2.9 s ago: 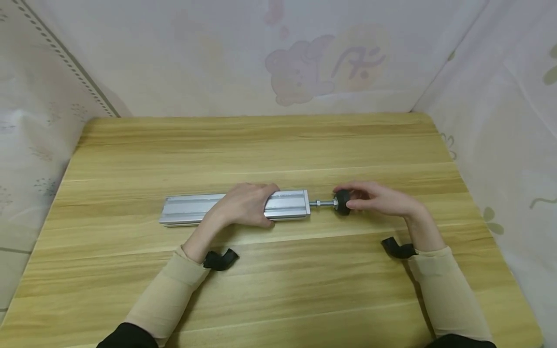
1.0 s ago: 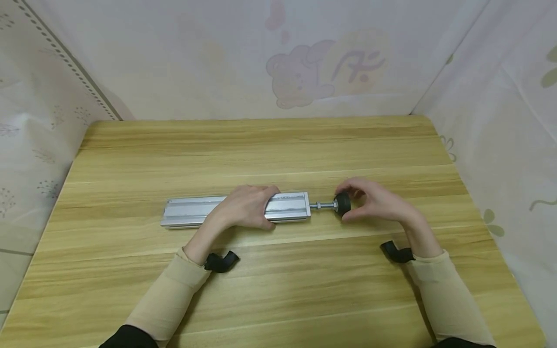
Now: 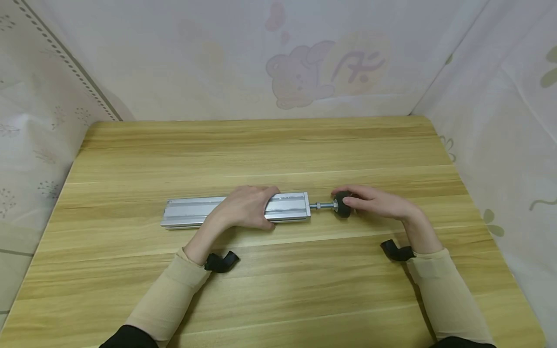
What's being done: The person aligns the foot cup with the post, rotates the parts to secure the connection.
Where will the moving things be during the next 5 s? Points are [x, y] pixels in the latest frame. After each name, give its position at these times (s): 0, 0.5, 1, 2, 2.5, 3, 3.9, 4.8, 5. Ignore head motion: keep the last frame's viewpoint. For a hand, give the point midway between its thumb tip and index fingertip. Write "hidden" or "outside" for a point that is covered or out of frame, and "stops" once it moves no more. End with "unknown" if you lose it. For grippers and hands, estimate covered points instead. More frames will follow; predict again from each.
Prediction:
right hand: [333, 198] [335, 210] [335, 208] [334, 198] [333, 211] [333, 206] [334, 197] [336, 196] [337, 191]

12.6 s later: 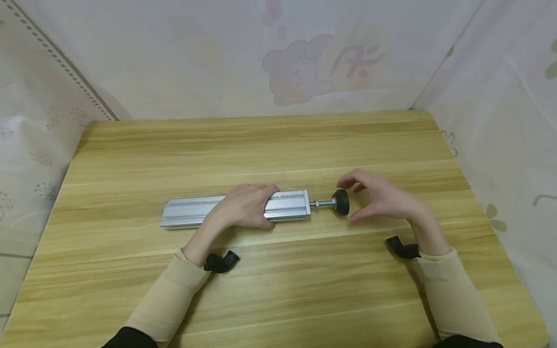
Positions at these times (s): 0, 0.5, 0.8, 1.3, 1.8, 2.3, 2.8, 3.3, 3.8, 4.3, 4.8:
right hand: [338, 204] [334, 205] [335, 200] [336, 198] [336, 196] [332, 207] [333, 198] [333, 195] [337, 192] [333, 206] [335, 198]

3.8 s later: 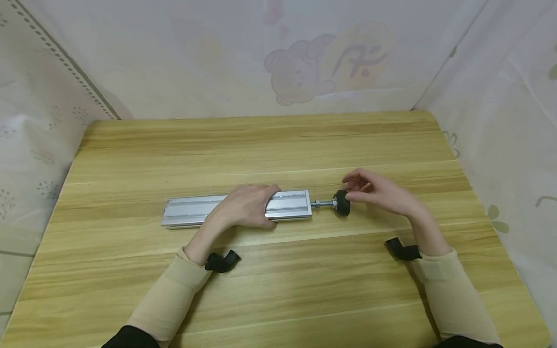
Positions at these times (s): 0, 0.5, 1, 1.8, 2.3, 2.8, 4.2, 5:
right hand: [339, 192] [335, 206] [337, 198] [337, 195] [338, 203] [337, 203] [338, 195] [335, 201]

